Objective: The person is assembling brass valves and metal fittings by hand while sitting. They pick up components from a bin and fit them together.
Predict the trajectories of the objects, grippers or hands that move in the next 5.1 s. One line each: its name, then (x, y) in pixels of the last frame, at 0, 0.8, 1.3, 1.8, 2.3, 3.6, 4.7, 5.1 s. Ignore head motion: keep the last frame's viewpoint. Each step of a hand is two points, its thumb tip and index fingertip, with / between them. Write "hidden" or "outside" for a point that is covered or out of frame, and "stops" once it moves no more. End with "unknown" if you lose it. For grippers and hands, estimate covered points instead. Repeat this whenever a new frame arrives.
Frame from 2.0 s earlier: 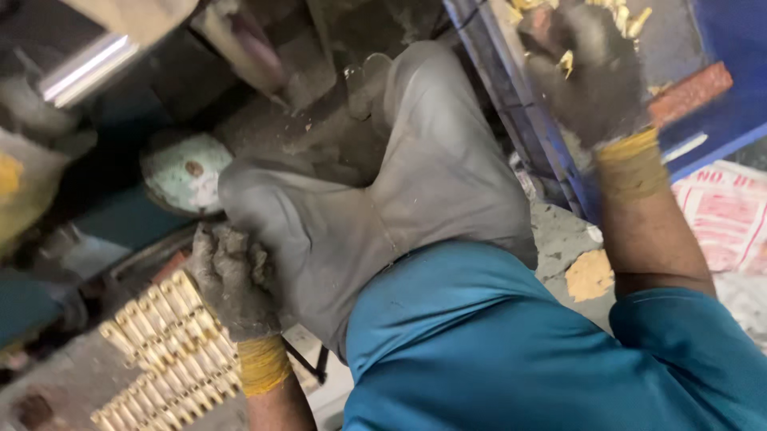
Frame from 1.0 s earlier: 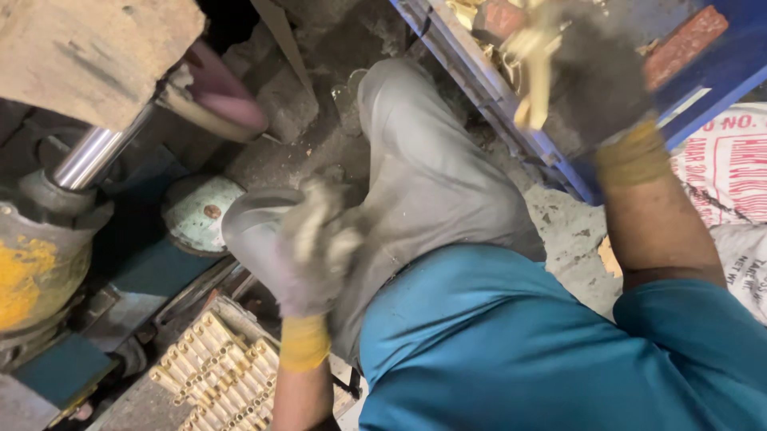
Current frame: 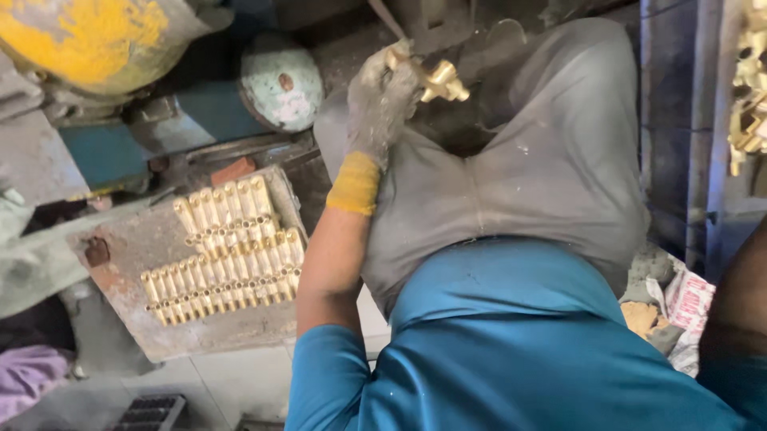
brass valve body: (436, 80) (392, 35) (424, 59) (425, 98) (418, 59) (430, 44) (419, 49) (421, 49)
reddish-brown polishing compound block: hidden (438, 54) (596, 8) hidden hidden hidden hidden (699, 85)
left hand: (413, 63)/(408, 45) (406, 36)/(411, 37) (406, 45)/(406, 52) (434, 110)/(410, 64) (422, 76)/(407, 38) (417, 45)/(422, 43) (403, 41)/(417, 57) (406, 39)/(419, 46)
right hand: (686, 48)/(729, 16) (425, 69)/(445, 8) (493, 66)/(513, 27) (611, 99)/(646, 34) (427, 104)/(417, 95) (419, 81)/(421, 78) (417, 87)/(426, 100) (413, 89)/(421, 99)

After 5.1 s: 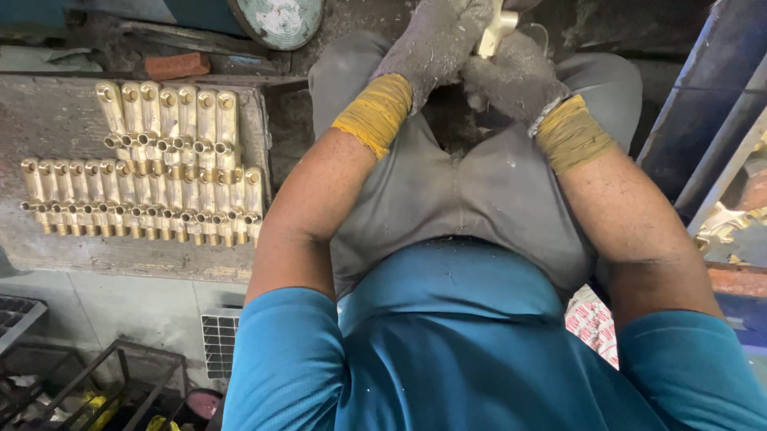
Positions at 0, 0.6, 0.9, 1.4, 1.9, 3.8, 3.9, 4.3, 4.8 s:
brass valve body: (495, 23) (491, 23) (485, 22) (471, 128) (500, 117) (506, 32) stops
left hand: (487, 3)/(492, 19) (480, 4)/(475, 37) (467, 15)/(487, 34) (459, 176)/(469, 138) (504, 153)/(519, 152) (532, 72)/(521, 71) (534, 72)/(522, 71) (536, 57)/(518, 76) (534, 74)/(525, 75)
right hand: (466, 66)/(468, 80) (480, 63)/(485, 72) (485, 58)/(486, 85) (513, 133)/(507, 115) (561, 102)/(540, 59) (512, 14)/(523, 11) (511, 15)/(523, 11) (498, 19)/(501, 14) (507, 28)/(518, 22)

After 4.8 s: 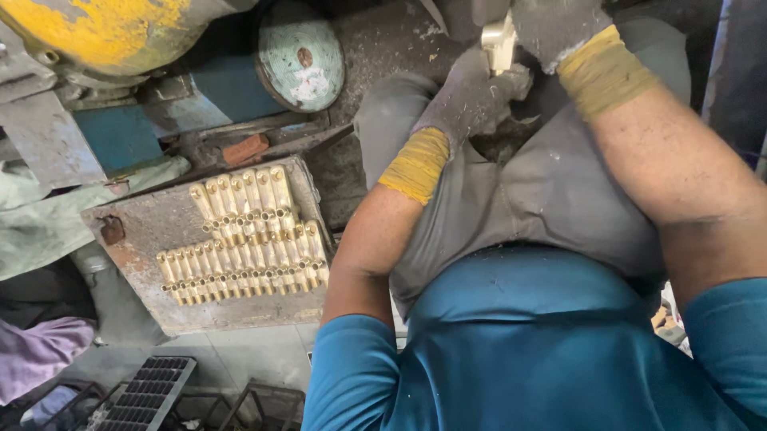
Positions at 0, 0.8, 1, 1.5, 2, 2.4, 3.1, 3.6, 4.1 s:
brass valve body: (500, 41) (501, 38) (505, 35) (602, 126) (502, 169) (510, 69) (500, 41) (495, 79) (471, 45)
left hand: (524, 78)/(517, 79) (515, 57)/(518, 79) (507, 42)/(515, 76) (415, 162)/(375, 117) (448, 171)/(455, 119) (494, 95)/(503, 91) (476, 49)/(498, 80) (455, 80)/(457, 48) (450, 39)/(448, 18)
right hand: (505, 27)/(516, 16) (506, 27)/(513, 20) (506, 36)/(508, 32) (652, 113)/(689, 93) (531, 178)/(555, 154) (516, 33)/outside (498, 0)/(499, 7) (530, 74)/(533, 71) (463, 109)/(468, 111)

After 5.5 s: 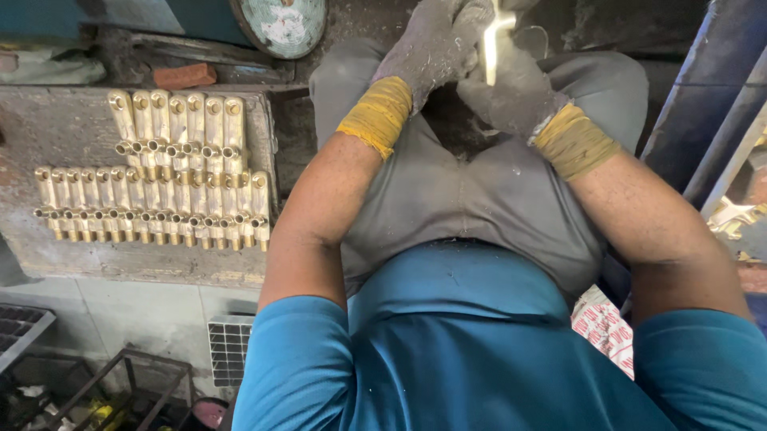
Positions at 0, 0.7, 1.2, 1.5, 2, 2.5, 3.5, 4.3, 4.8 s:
brass valve body: (494, 30) (493, 25) (482, 69) (503, 134) (504, 109) (500, 24) (500, 31) (491, 54) (512, 111)
left hand: (488, 6)/(492, 16) outside/(485, 7) (457, 76)/(446, 23) (463, 159)/(457, 86) (477, 116)/(469, 40) (490, 6)/outside outside/(496, 13) (473, 68)/(446, 18) (474, 145)/(453, 77)
right hand: (467, 74)/(474, 48) (486, 48)/(489, 68) (523, 100)/(508, 80) (552, 145)/(554, 120) (516, 163)/(512, 138) (468, 89)/(468, 81) (485, 79)/(485, 78) (526, 87)/(516, 84) (547, 132)/(552, 115)

